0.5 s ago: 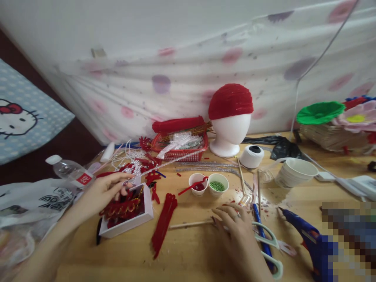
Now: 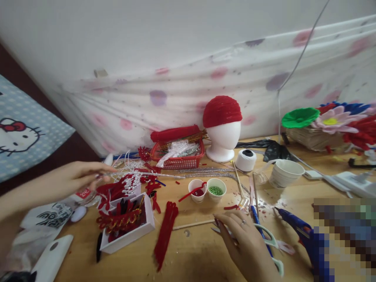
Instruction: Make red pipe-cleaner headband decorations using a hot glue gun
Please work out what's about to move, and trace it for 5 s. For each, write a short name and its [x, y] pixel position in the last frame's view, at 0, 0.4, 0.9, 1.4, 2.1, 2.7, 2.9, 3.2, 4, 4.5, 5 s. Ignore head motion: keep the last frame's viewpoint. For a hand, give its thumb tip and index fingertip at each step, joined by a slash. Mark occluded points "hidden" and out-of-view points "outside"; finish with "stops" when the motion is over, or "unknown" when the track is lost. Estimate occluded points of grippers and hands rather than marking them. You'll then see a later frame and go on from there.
single silver pipe cleaner: [178, 184] [194, 194] [217, 210] [235, 208] [229, 208] [228, 208] [232, 208] [230, 208] [225, 210] [219, 215] [222, 216]
right hand: [221, 221]/[213, 218] [226, 212]/[231, 189] [219, 202]/[220, 209] [223, 203]/[223, 214] [219, 207]/[218, 216] [216, 209]/[214, 215] [218, 208]/[213, 214] unknown

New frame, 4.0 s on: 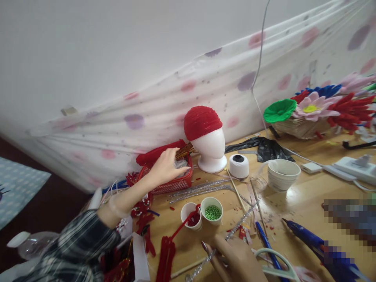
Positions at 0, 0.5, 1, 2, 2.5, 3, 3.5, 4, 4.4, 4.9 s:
single silver pipe cleaner: [224, 240] [217, 252] [220, 253] [219, 249] [217, 249] [234, 212] [233, 176] [240, 192] [237, 201] [235, 200]
left hand: [184, 168]/[179, 152] [189, 178]/[184, 176] [195, 166]/[186, 173] [199, 123]/[190, 129] [188, 52]/[177, 57] [228, 94]/[199, 115] [187, 122]/[169, 137] [196, 172]/[195, 167] stops
right hand: [212, 244]/[212, 253] [210, 249]/[214, 264] [209, 255]/[212, 270] [205, 258]/[210, 270] [204, 256]/[207, 266] [235, 196]/[225, 186] [215, 162]/[215, 179] [215, 166]/[228, 180] [211, 167]/[223, 182] [211, 161]/[224, 177]

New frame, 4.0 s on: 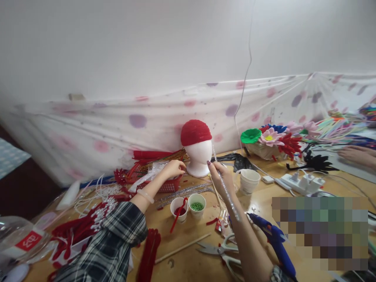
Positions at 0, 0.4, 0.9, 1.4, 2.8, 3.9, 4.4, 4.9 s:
single silver pipe cleaner: [222, 183] [220, 188] [219, 187] [221, 184] [263, 198] [239, 177] [226, 179] [222, 170]
left hand: [187, 172]/[186, 169] [185, 172]/[184, 168] [187, 173]/[186, 169] [185, 171]/[184, 168] [189, 168]/[188, 168] [113, 137]/[118, 141] unknown
right hand: [208, 162]/[215, 175] [204, 163]/[212, 176] [205, 159]/[213, 172] [208, 159]/[215, 171] [233, 158]/[249, 177] [216, 159]/[219, 159] [208, 169]/[212, 168] [202, 174]/[205, 175]

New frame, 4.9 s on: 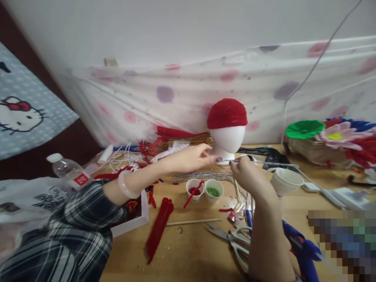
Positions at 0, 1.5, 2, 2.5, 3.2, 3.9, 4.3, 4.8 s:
bundle of silver pipe cleaners: [201, 176] hidden [216, 142] [234, 148] [212, 162] [191, 169] [185, 161] [192, 180]
right hand: [227, 163]/[229, 164] [247, 170]/[243, 174] [238, 169]/[242, 179] [249, 139]/[232, 148] [274, 133]/[232, 141] [311, 130]/[262, 139] [275, 133]/[236, 135] [237, 136]/[232, 164]

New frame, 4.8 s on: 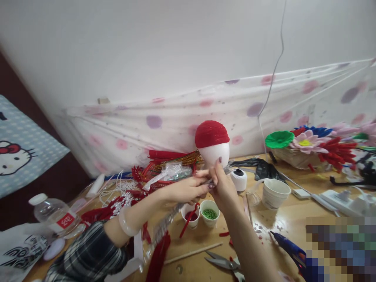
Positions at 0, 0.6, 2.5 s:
bundle of silver pipe cleaners: [182, 205] [171, 156] [173, 159]
left hand: [218, 185]/[208, 194] [181, 159]/[180, 154] [169, 158]/[167, 154]
right hand: [216, 157]/[217, 183] [229, 158]/[227, 163] [221, 165]/[222, 178]

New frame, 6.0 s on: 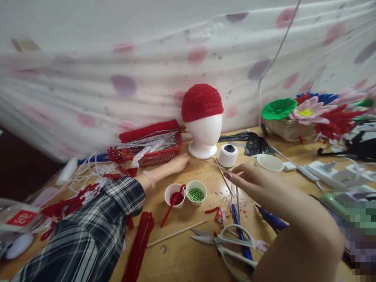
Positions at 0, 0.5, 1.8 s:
right hand: [224, 172]/[228, 181] [234, 170]/[236, 179] [230, 170]/[236, 183]

